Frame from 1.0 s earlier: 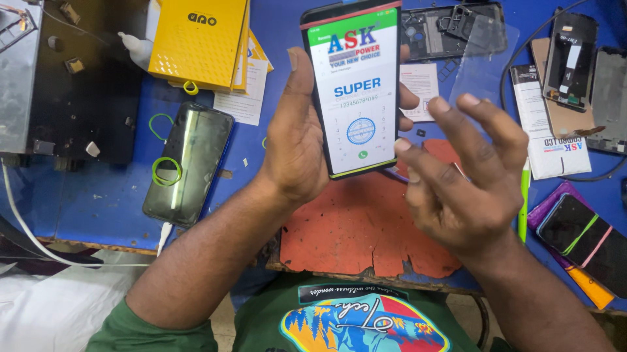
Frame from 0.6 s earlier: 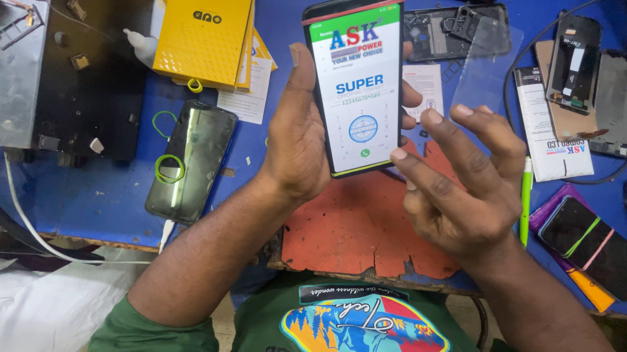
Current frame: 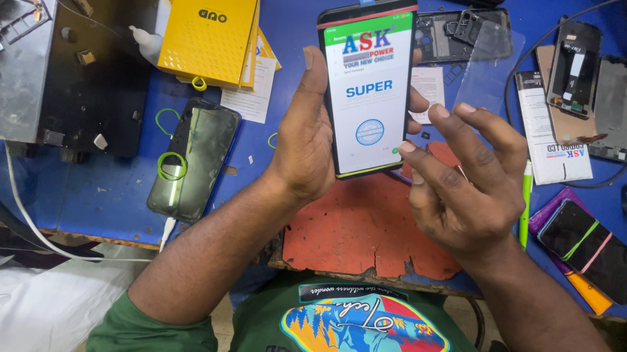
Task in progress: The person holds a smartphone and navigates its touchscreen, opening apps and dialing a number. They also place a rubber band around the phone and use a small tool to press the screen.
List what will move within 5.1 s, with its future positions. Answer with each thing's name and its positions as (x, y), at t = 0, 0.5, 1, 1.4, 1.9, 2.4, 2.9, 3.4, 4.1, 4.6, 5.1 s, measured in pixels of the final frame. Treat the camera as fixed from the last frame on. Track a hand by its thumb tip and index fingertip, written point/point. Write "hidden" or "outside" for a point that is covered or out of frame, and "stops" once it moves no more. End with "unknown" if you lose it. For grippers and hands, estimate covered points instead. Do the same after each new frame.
smartphone with printed screen film: (368, 90) (364, 89) (377, 93) (381, 94) (382, 97) (383, 97) (384, 95) (386, 94) (385, 95) (383, 96) (380, 98)
left hand: (298, 50)/(402, 62) (294, 45)/(398, 60) (314, 50)/(410, 61) (321, 55)/(403, 54) (322, 57)/(404, 58) (323, 60)/(404, 60) (327, 56)/(409, 59) (327, 55)/(410, 58) (329, 54)/(407, 52) (325, 56)/(404, 53) (323, 58)/(404, 62)
right hand: (427, 164)/(405, 146) (433, 173)/(408, 151) (416, 155)/(424, 123) (397, 156)/(418, 104) (394, 160)/(413, 108) (396, 160)/(413, 112) (395, 159)/(414, 110) (395, 156)/(414, 108) (398, 153)/(418, 105) (399, 156)/(418, 109) (394, 158)/(412, 112)

